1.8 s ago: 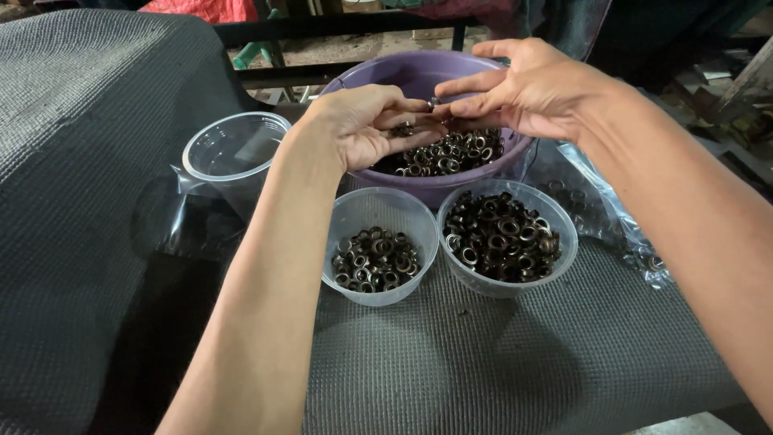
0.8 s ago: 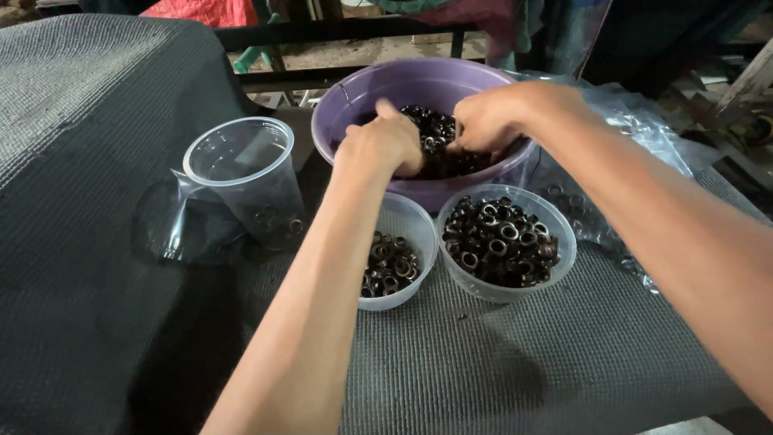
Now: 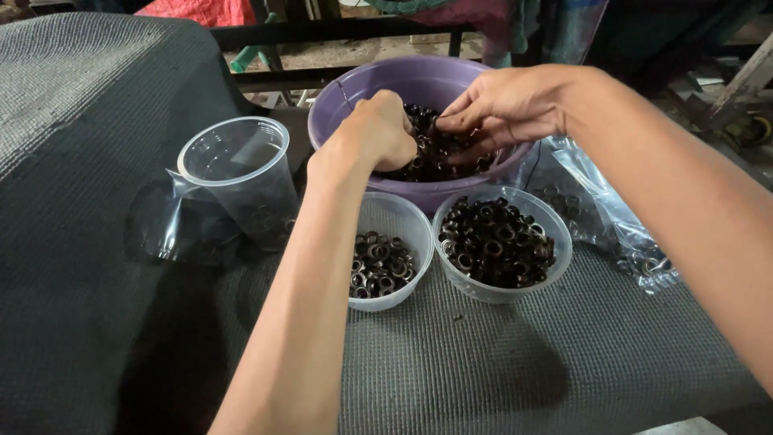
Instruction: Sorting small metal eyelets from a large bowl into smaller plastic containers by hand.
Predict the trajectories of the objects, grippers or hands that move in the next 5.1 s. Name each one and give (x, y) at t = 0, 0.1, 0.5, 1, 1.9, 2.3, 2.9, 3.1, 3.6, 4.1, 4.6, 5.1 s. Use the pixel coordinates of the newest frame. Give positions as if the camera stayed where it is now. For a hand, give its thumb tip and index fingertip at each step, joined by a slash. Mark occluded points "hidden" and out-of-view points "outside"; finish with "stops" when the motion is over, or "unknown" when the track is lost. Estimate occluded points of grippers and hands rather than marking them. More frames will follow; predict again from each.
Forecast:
handful of dark metal eyelets: (457, 140) (455, 135) (440, 118) (441, 127) (439, 140) (436, 141) (431, 130) (441, 134) (429, 141) (430, 133) stops
left hand: (383, 154)/(405, 133) (380, 149)/(405, 154) (378, 131)/(419, 143) (427, 139)/(427, 137) (426, 100)/(416, 98) (378, 57)/(371, 48) (370, 80)/(372, 70) (444, 108)/(449, 107) (426, 116)/(429, 116) (388, 108)/(406, 119) (404, 122)/(401, 104) (408, 127)/(416, 120)
right hand: (446, 129)/(439, 134) (439, 121)/(433, 133) (425, 72)/(432, 91) (425, 80)/(432, 104) (420, 83)/(426, 110) (419, 82)/(408, 130) (425, 71)/(405, 131) (424, 82)/(408, 99) (420, 77)/(406, 127) (423, 89)/(404, 132) (421, 98)/(406, 122) (431, 118)/(402, 123)

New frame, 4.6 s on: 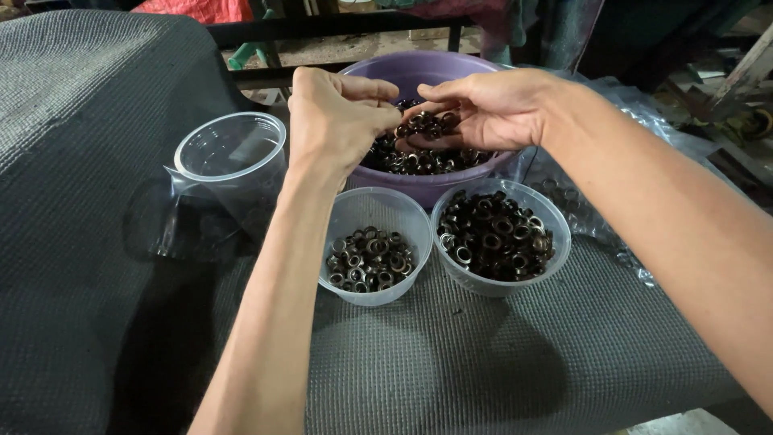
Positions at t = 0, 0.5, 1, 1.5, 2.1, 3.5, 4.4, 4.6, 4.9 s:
handful of dark metal eyelets: (426, 124) (427, 125) (430, 118) (447, 122) (427, 124) (433, 113) (428, 114) (433, 113) (424, 113)
left hand: (400, 116)/(397, 98) (404, 121)/(412, 114) (396, 127)/(404, 123) (431, 116)/(450, 108) (214, 105)/(219, 109) (420, 123)/(416, 110) (392, 112)/(397, 99) (417, 116)/(401, 105) (389, 105)/(395, 99)
right hand: (417, 92)/(402, 116) (427, 112)/(398, 118) (433, 88)/(418, 103) (431, 69)/(448, 96) (428, 71)/(396, 118) (433, 90)/(409, 109) (419, 104)/(406, 106) (419, 95)/(411, 102) (442, 54)/(402, 104)

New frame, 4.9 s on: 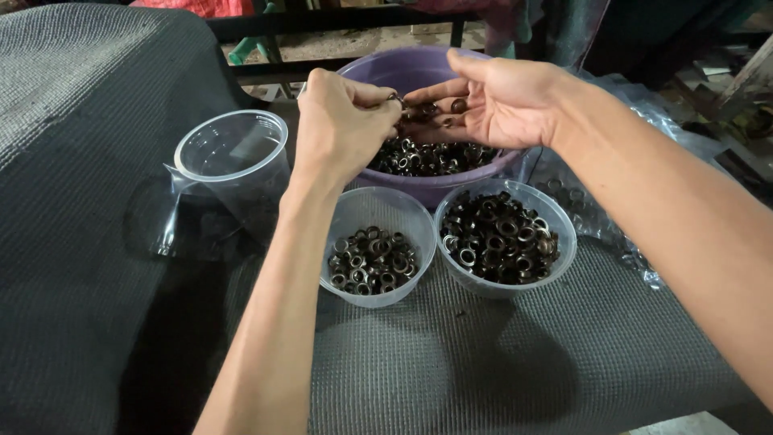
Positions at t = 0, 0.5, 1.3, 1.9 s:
left hand: (394, 105)/(399, 98) (381, 110)/(391, 86) (423, 119)/(428, 102) (317, 27)/(318, 60)
right hand: (448, 52)/(406, 103) (463, 46)/(409, 100) (464, 46)/(414, 96) (446, 122)/(404, 93)

